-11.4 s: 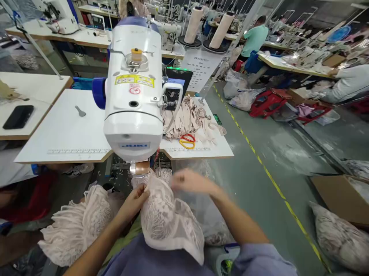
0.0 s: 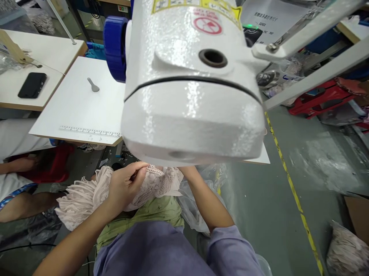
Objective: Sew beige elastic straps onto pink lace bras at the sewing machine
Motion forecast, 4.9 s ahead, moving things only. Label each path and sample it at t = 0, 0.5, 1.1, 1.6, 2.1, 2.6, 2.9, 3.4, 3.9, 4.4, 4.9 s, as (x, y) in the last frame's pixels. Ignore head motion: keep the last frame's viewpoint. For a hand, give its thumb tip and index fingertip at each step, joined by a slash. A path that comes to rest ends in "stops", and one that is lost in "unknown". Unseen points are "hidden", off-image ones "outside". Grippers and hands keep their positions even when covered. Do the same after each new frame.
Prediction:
pink lace bra: (157, 182) (157, 182) (167, 195) (176, 232) (172, 213) (160, 206) (160, 216) (164, 239) (164, 238) stops
beige elastic strap: hidden hidden (177, 163) (182, 186) (186, 189) (187, 245) (176, 192) (169, 192) stops
left hand: (143, 169)/(148, 167) (144, 167)/(147, 170) (159, 187)/(152, 185) (180, 211)/(174, 214) (166, 206)/(162, 212) (157, 220)/(153, 212) (168, 222)/(166, 224) (171, 221)/(173, 222) stops

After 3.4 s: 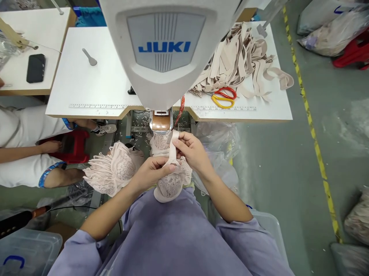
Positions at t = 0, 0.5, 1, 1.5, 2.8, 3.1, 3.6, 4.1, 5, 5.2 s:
pink lace bra: (171, 182) (171, 181) (169, 180) (170, 179) (169, 156) (169, 156) (165, 152) (169, 163) (160, 167) (160, 168)
beige elastic strap: (174, 146) (175, 145) (174, 146) (174, 145) (176, 149) (170, 158) (200, 175) (243, 146) (150, 163) (151, 163)
left hand: (176, 167)/(179, 170) (179, 168)/(181, 169) (178, 168)/(180, 169) (178, 167)/(181, 170) (151, 146)/(154, 142) (167, 159)/(168, 160) (191, 172)/(191, 152) (147, 162)/(152, 161) (146, 164)/(149, 163) (146, 164)/(150, 164)
right hand: (173, 140)/(173, 142) (174, 140)/(174, 142) (173, 140)/(172, 142) (174, 140)/(174, 142) (175, 153)/(179, 151) (170, 161)/(172, 158) (219, 165)/(220, 171) (297, 106)/(305, 123) (154, 171)/(151, 174) (155, 170)/(151, 174)

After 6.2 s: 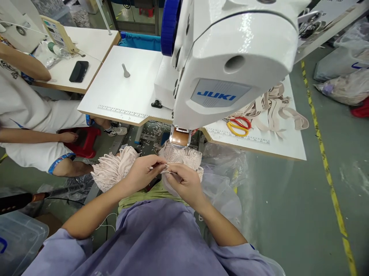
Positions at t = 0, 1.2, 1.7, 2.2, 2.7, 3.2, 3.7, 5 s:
pink lace bra: (173, 179) (164, 178) (147, 188) (131, 198) (151, 189) (164, 185) (165, 186) (180, 173)
beige elastic strap: (167, 168) hidden hidden (134, 186) (151, 177) (162, 168) (165, 171) (186, 152)
left hand: (164, 165)/(166, 166) (159, 164)/(161, 166) (137, 179)/(142, 178) (132, 180)/(138, 179) (151, 172)/(149, 177) (154, 172)/(157, 171) (158, 174)/(161, 174) (178, 154)/(176, 157)

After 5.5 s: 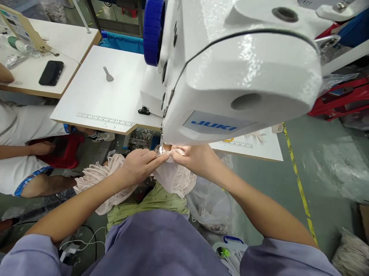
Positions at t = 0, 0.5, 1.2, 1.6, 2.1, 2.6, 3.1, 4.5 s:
pink lace bra: (174, 176) (173, 176) (180, 173) (183, 170) (184, 168) (184, 169) (183, 168) (145, 186)
pink lace bra: (115, 167) (115, 167) (115, 167) (115, 167) (115, 167) (115, 167) (115, 167) (109, 195)
left hand: (154, 160)/(168, 155) (155, 160)/(167, 152) (164, 161)/(172, 153) (160, 159)/(166, 162) (160, 160)/(164, 166) (161, 158)/(163, 164) (161, 156)/(164, 157) (39, 219)/(33, 214)
right hand: (178, 153)/(184, 160) (179, 156)/(173, 151) (182, 152)/(181, 156) (181, 146)/(177, 143) (180, 143)/(179, 147) unknown

